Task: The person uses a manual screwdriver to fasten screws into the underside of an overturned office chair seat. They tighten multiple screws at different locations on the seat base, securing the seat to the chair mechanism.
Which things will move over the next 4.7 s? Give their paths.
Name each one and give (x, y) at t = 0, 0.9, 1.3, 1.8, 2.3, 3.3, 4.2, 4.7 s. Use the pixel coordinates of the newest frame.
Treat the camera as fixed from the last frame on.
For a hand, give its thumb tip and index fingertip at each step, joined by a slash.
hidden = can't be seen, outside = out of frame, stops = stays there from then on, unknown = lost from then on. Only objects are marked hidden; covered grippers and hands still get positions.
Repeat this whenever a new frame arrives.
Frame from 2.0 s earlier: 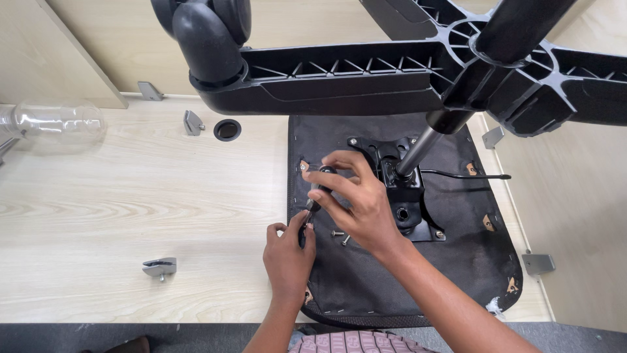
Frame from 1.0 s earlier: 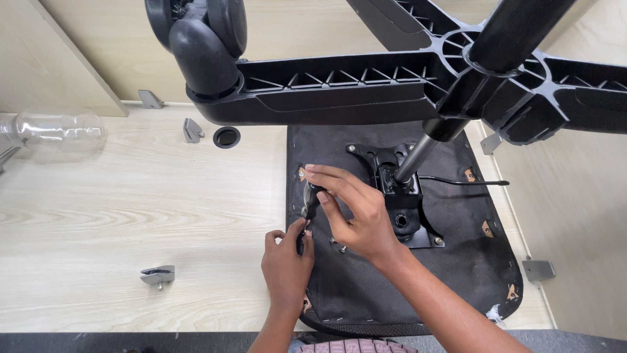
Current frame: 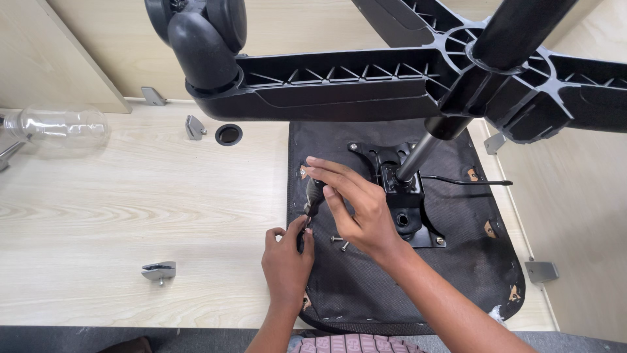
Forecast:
right hand: (324, 187)/(315, 176) (309, 193)/(313, 172) (310, 191)/(317, 175) (309, 196)/(312, 177) (303, 201)/(310, 178) (305, 198)/(310, 173) (324, 186)/(312, 169) (309, 195)/(308, 172)

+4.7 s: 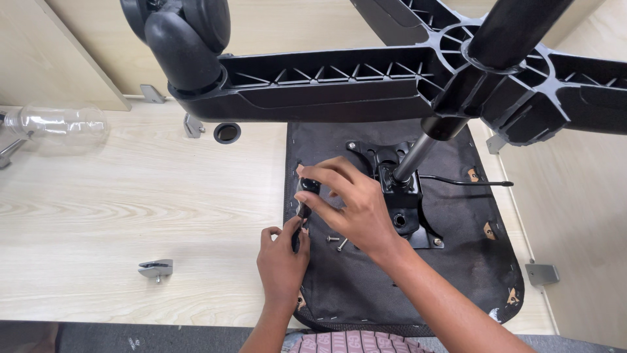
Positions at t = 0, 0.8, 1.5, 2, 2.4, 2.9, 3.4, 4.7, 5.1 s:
right hand: (302, 197)/(301, 174) (303, 196)/(304, 177) (311, 192)/(309, 176) (308, 192)/(304, 173) (307, 193)/(304, 174) (316, 191)/(310, 172) (314, 190)/(307, 171) (319, 188)/(314, 171) (312, 192)/(313, 172)

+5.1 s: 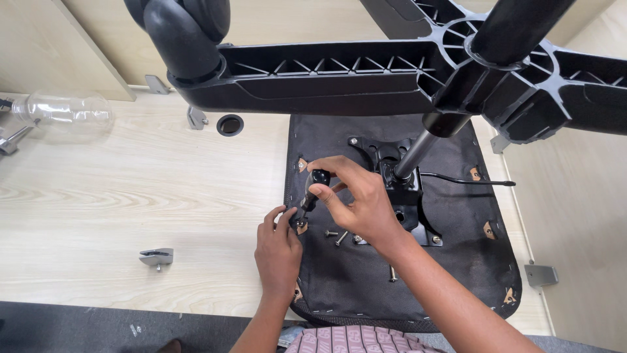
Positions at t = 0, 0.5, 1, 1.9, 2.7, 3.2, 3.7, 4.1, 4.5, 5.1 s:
black-handled screwdriver: (312, 197) (316, 197) (356, 176) (350, 185) (351, 188) (344, 194) (344, 193) (342, 194) (340, 196) (339, 200)
long silver screw: (341, 238) (341, 238) (341, 238) (332, 243) (301, 265) (295, 275) (293, 282) (294, 286) stops
left hand: (290, 229)/(293, 211) (294, 228)/(296, 215) (326, 237)/(319, 228) (329, 248)/(326, 239) (305, 274)/(295, 269) (303, 292)/(302, 279) (297, 286)/(289, 279) (300, 289)/(292, 286) (302, 290)/(294, 286) (297, 291)/(290, 282)
right hand: (310, 187)/(311, 166) (304, 191)/(327, 173) (365, 143)/(370, 135) (362, 150)/(366, 143) (360, 154)/(364, 146) (350, 163)/(355, 153) (350, 161)/(353, 152) (346, 162)/(349, 153) (347, 163)/(351, 153) (342, 169)/(347, 158)

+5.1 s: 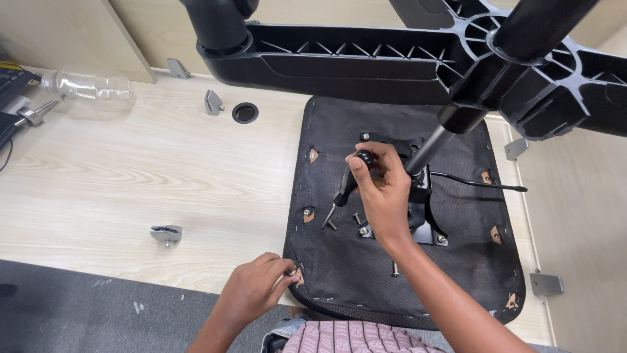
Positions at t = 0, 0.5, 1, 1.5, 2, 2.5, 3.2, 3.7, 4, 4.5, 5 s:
black-handled screwdriver: (345, 190) (345, 193) (348, 194) (349, 195) (344, 195) (356, 189) (375, 177) (346, 195) (337, 208) (325, 221) (319, 225)
left hand: (298, 278)/(292, 269) (301, 285)/(298, 277) (294, 207)/(282, 192) (315, 194)/(301, 174) (315, 193)/(301, 172) (315, 192)/(302, 172) (337, 211)/(330, 206) (332, 206)/(329, 183) (332, 206)/(327, 185) (327, 211)/(326, 186) (320, 211)/(324, 185)
right hand: (351, 160)/(356, 150) (349, 162)/(356, 152) (363, 160)/(359, 150) (345, 176)/(349, 158) (340, 180)/(348, 154) (359, 168)/(366, 147) (396, 152)/(408, 135) (367, 163)/(366, 147) (350, 177)/(350, 159) (338, 185)/(334, 171) (327, 192)/(324, 177)

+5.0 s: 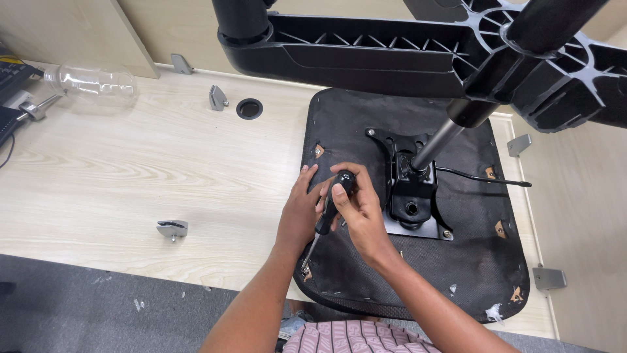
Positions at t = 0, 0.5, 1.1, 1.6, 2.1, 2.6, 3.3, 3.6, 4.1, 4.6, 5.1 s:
black-handled screwdriver: (327, 218) (331, 215) (332, 216) (333, 216) (327, 220) (327, 222) (309, 247) (304, 248) (298, 254) (301, 248) (310, 235)
left hand: (324, 206)/(329, 180) (329, 207)/(330, 181) (331, 208)/(331, 182) (333, 208)/(330, 181) (328, 194)/(329, 180) (325, 198)/(328, 184) (336, 198)/(330, 183) (334, 198)/(330, 184) (335, 199)/(330, 186) (333, 199)/(329, 188) (338, 207)/(330, 184)
right hand: (335, 185)/(332, 170) (344, 180)/(340, 168) (343, 182)/(339, 169) (341, 186)/(338, 169) (333, 194)/(330, 173) (329, 199)/(326, 178) (315, 251)/(296, 227) (318, 254)/(296, 238) (312, 258)/(292, 242) (303, 253)/(295, 235) (302, 244)/(299, 227)

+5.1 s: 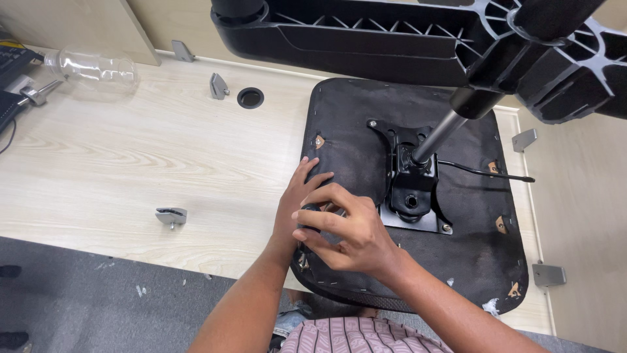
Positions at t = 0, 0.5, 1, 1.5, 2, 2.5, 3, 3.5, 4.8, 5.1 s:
black-handled screwdriver: (308, 226) (311, 222) (317, 225) (321, 225) (321, 228) (313, 244) (312, 245) (309, 253) (313, 235) (312, 240)
right hand: (299, 234)/(296, 217) (305, 226)/(299, 204) (329, 218)/(320, 200) (339, 216)/(322, 200) (343, 227)/(324, 212) (341, 244)/(305, 233) (313, 258)/(303, 232) (315, 267)/(298, 249) (310, 262)/(294, 240) (315, 257)/(292, 234)

